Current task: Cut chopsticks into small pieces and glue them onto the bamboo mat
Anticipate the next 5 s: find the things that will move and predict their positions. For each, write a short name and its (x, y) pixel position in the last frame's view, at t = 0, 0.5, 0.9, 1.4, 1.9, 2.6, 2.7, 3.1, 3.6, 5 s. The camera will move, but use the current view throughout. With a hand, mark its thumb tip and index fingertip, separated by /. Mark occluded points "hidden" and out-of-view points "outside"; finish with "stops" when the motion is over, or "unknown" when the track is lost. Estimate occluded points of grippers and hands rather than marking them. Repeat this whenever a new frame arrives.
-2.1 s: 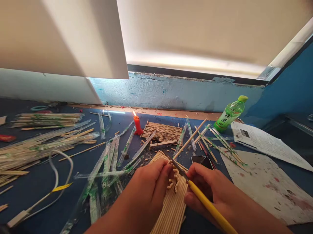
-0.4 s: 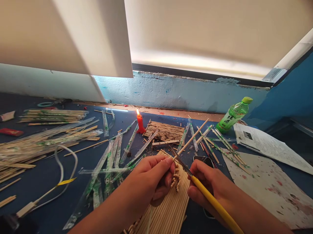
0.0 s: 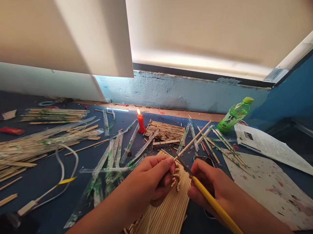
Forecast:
wooden chopstick: (193, 140) (193, 140) (191, 139) (187, 135) (187, 140) (187, 143) (188, 141) (189, 140) (195, 139) (193, 139)
wooden chopstick: (150, 213) (149, 213) (149, 214) (148, 213) (148, 215) (149, 216) (150, 214) (150, 210) (151, 205) (151, 206)
left hand: (175, 157)/(171, 178) (175, 159)/(170, 176) (175, 159)/(175, 176) (175, 161)/(177, 176) (176, 161)/(172, 178) (177, 162)/(172, 179) (173, 159)/(175, 174) (172, 157)/(176, 169) (179, 158)/(173, 170) (177, 157)/(174, 170)
right hand: (185, 191)/(195, 190) (184, 195)/(193, 188) (184, 194)/(195, 190) (184, 198)/(192, 190) (185, 201)/(194, 192) (184, 204)/(195, 195) (184, 198)/(195, 191) (183, 195)/(194, 186) (182, 196)/(193, 188) (181, 197)/(192, 191)

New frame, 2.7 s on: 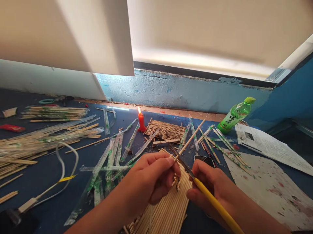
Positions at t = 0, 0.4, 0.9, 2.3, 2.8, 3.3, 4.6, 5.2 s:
yellow and red scissors: (196, 181) (194, 180) (194, 181) (193, 183) (193, 182) (194, 182) (194, 182) (218, 152)
wooden chopstick: (189, 140) (190, 139) (196, 138) (194, 138) (193, 136) (194, 137) (191, 138) (193, 133)
wooden chopstick: (150, 213) (150, 209) (152, 204) (152, 205) (151, 209) (150, 209) (150, 207) (154, 211)
left hand: (174, 158)/(176, 173) (173, 156)/(177, 168) (180, 157)/(174, 169) (178, 157)/(174, 169) (176, 158)/(180, 167) (175, 158)/(180, 169) (177, 158)/(170, 177) (174, 156)/(178, 167)
right hand: (184, 197)/(195, 190) (183, 194)/(194, 185) (183, 195)/(193, 188) (181, 196)/(193, 190) (182, 197)/(192, 189) (182, 200)/(192, 189) (182, 196)/(194, 191) (204, 155)/(197, 159)

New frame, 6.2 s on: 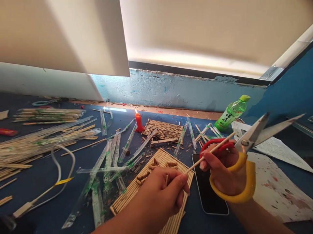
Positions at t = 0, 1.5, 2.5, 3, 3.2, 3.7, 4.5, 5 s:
yellow and red scissors: (240, 155) (221, 147) (194, 190) (195, 171) (194, 171) (191, 170) (190, 169) (189, 176)
wooden chopstick: (210, 153) (200, 155) (174, 127) (151, 125) (151, 124) (162, 122) (168, 127) (193, 145)
wooden chopstick: (167, 179) (167, 177) (123, 167) (130, 195) (132, 191) (135, 194) (139, 189) (138, 156)
left hand: (188, 174)/(190, 194) (187, 170)/(202, 195) (152, 156)/(148, 172) (150, 133)/(143, 144) (148, 133)/(144, 143) (152, 135)/(148, 146) (156, 139)/(153, 149) (170, 156)/(166, 168)
right hand: (203, 150)/(208, 153) (195, 153)/(198, 156) (187, 218)/(180, 192) (188, 180)/(187, 179) (187, 180)/(187, 178) (183, 179)/(186, 178) (182, 177)/(187, 178) (179, 187)/(188, 185)

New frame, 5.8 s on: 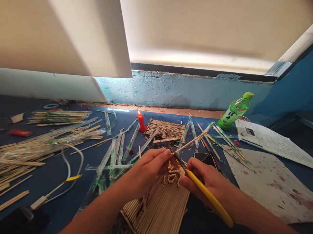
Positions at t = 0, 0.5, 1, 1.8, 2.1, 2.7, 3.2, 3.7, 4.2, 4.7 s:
wooden chopstick: (191, 141) (191, 141) (191, 142) (191, 142) (191, 142) (191, 142) (191, 144) (191, 146) (186, 142) (185, 143)
left hand: (172, 149)/(176, 167) (173, 147)/(181, 168) (172, 146)/(179, 169) (174, 151)/(170, 171) (174, 151)/(170, 170) (175, 152)/(170, 171) (174, 158)/(170, 171) (174, 161)/(171, 171) (169, 149)/(170, 166) (171, 149)/(175, 163)
right hand: (179, 180)/(191, 184) (179, 179)/(191, 184) (179, 179)/(190, 184) (183, 176)/(190, 185) (182, 178)/(191, 186) (180, 176)/(190, 186) (183, 180)/(186, 189) (183, 182)/(183, 188) (182, 177)/(194, 185) (181, 180)/(192, 185)

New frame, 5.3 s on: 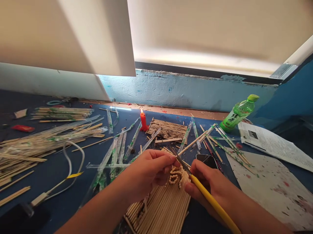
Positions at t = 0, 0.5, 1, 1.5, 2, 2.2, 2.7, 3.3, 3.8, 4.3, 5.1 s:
yellow and red scissors: (193, 178) (193, 179) (193, 177) (194, 179) (193, 177) (192, 177) (193, 179) (214, 151) (239, 148) (255, 162) (224, 148)
wooden chopstick: (192, 144) (191, 142) (193, 143) (193, 143) (194, 143) (194, 143) (191, 142) (192, 135) (208, 157) (215, 159) (205, 161)
left hand: (179, 156)/(180, 167) (178, 155)/(181, 166) (180, 155)/(181, 165) (180, 157)/(181, 166) (182, 156)/(180, 164) (182, 157)/(181, 165) (181, 159)/(181, 167) (180, 154)/(182, 163) (192, 175)/(192, 197) (189, 168)/(185, 196) (191, 171)/(208, 213)
right hand: (182, 187)/(193, 189) (182, 188)/(197, 187) (182, 187)/(193, 186) (183, 190)/(197, 188) (182, 187)/(193, 186) (181, 189)/(193, 185) (182, 186)/(194, 185) (203, 156)/(198, 163) (206, 149)/(208, 152) (209, 155)/(219, 154) (202, 154)/(202, 159)

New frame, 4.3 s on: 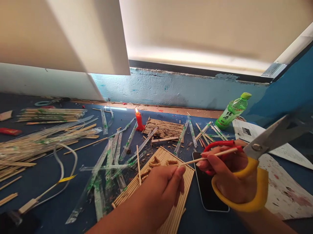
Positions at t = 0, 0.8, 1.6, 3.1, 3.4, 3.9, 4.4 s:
yellow and red scissors: (247, 157) (219, 145) (218, 152) (212, 154) (212, 157) (204, 167) (194, 170)
wooden chopstick: (210, 157) (200, 159) (199, 156) (196, 153) (193, 155) (179, 130) (189, 137)
left hand: (185, 167)/(181, 194) (187, 169)/(203, 209) (191, 174)/(190, 206) (190, 176)/(199, 206) (186, 183)/(186, 200) (167, 154)/(168, 166) (169, 161)/(172, 169)
right hand: (204, 152)/(214, 151) (197, 152)/(197, 157) (193, 165)/(193, 156) (186, 171)/(194, 164) (187, 171)/(194, 160) (192, 172)/(199, 155) (185, 178)/(192, 165)

